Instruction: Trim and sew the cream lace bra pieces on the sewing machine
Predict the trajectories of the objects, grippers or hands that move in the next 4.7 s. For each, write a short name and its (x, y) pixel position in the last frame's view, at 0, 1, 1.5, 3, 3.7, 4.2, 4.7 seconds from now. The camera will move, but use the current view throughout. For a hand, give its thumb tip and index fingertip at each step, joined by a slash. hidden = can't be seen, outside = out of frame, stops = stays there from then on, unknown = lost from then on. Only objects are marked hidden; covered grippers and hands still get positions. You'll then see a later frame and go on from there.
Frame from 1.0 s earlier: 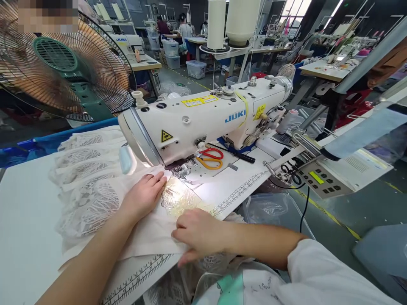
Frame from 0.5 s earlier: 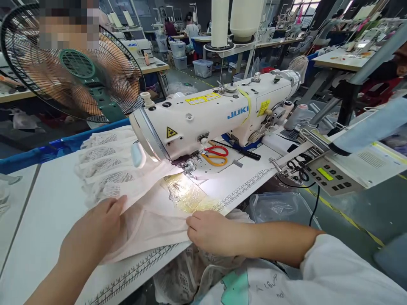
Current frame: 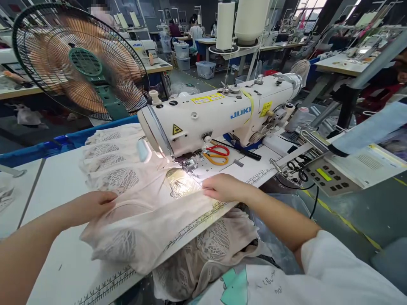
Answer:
cream lace bra piece: (139, 220) (142, 218) (133, 214) (132, 211) (131, 207) (131, 203) (132, 208)
right hand: (205, 193)/(208, 195) (180, 208)/(173, 201) (192, 222)/(185, 209) (189, 213)/(186, 200) (190, 209)/(187, 199) (190, 208)/(186, 193) (189, 206)/(185, 187)

